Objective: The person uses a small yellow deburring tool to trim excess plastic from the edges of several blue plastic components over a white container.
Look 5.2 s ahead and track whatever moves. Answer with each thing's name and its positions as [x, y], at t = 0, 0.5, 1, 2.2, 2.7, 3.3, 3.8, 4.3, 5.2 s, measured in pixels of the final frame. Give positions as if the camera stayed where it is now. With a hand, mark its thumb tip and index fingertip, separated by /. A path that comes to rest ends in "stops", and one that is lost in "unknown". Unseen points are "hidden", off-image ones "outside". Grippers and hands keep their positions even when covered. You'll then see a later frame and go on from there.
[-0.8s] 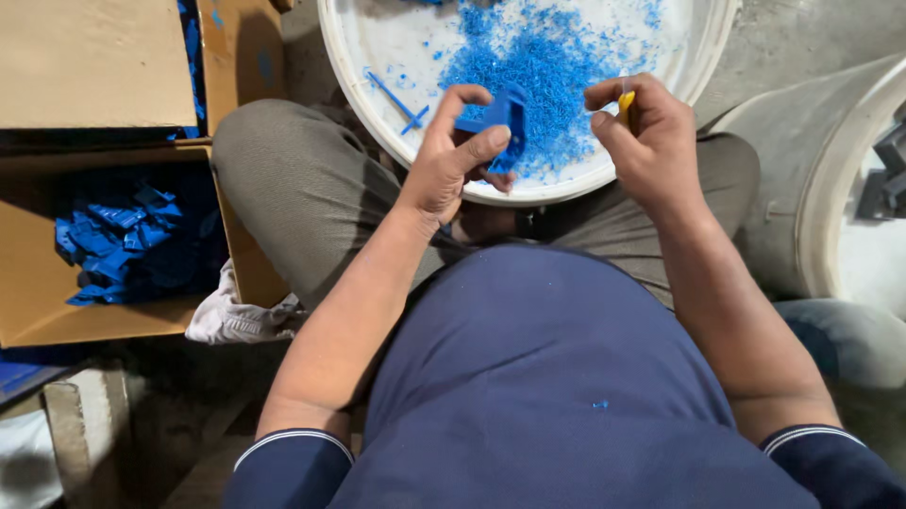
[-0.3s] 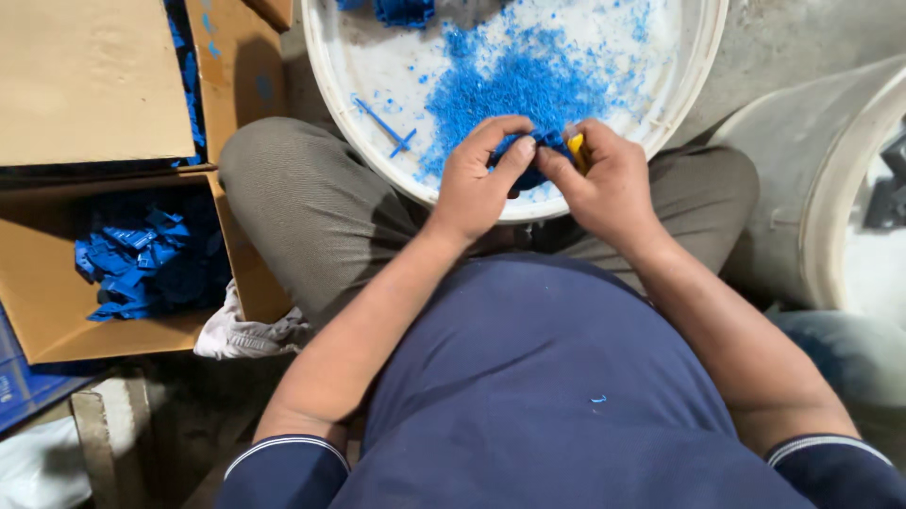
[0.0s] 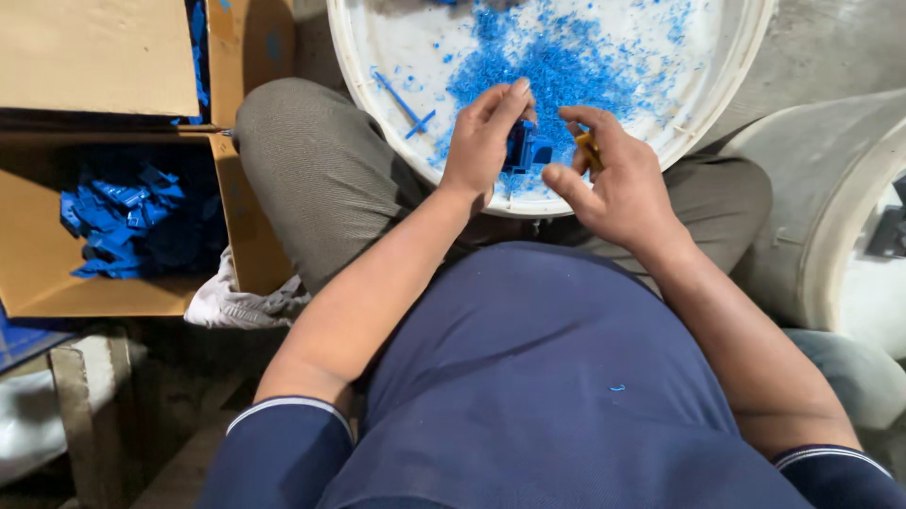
blue plastic component: [521, 147] [528, 154] [532, 157] [535, 150] [535, 146] [537, 146] [536, 138] [538, 143] [544, 146]
small yellow deburring tool: [586, 146] [560, 146] [560, 152] [558, 155] [559, 165] [558, 163] [577, 147] [579, 132] [579, 138]
left hand: [523, 91]/[533, 108] [542, 108]/[539, 110] [547, 108]/[542, 107] [549, 106]/[547, 106] [548, 100]/[545, 100] [546, 98]/[543, 100] [531, 88]/[534, 92] [534, 89]/[533, 120] [550, 95]/[539, 134]
right hand: [539, 171]/[564, 118] [512, 197]/[564, 158] [511, 194]/[565, 157] [513, 181]/[564, 162] [514, 178]/[563, 171] [512, 179]/[570, 174] [538, 157]/[563, 159] [529, 170]/[574, 138] [520, 190]/[580, 141]

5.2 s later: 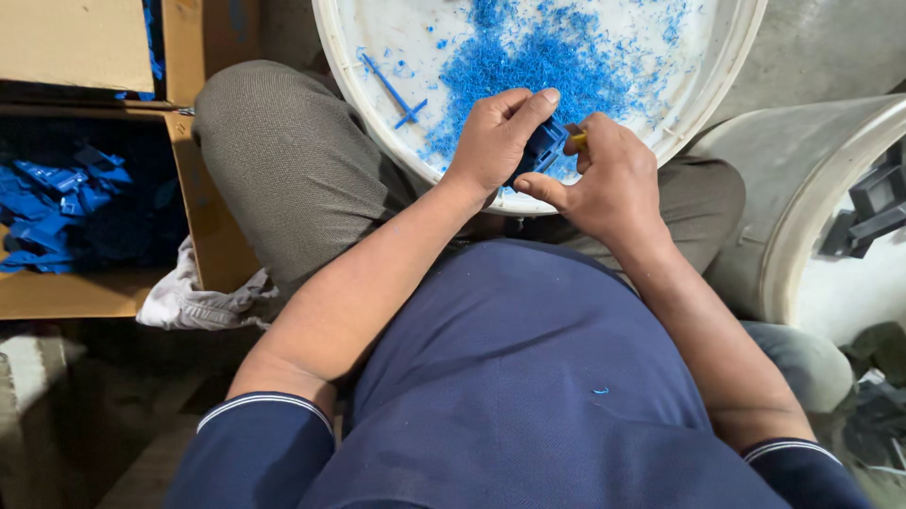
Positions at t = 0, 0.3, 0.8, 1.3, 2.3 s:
blue plastic component: [542, 146] [543, 147] [541, 151] [544, 148] [543, 103]
small yellow deburring tool: [578, 139] [578, 140] [569, 149] [563, 154] [571, 137]
left hand: [552, 93]/[537, 133] [552, 96]/[535, 135] [556, 97]/[532, 138] [558, 99]/[531, 139] [548, 116]/[534, 118]
right hand: [516, 190]/[578, 142] [517, 191]/[579, 150] [514, 191]/[573, 161] [513, 190]/[571, 168] [530, 148]/[574, 149]

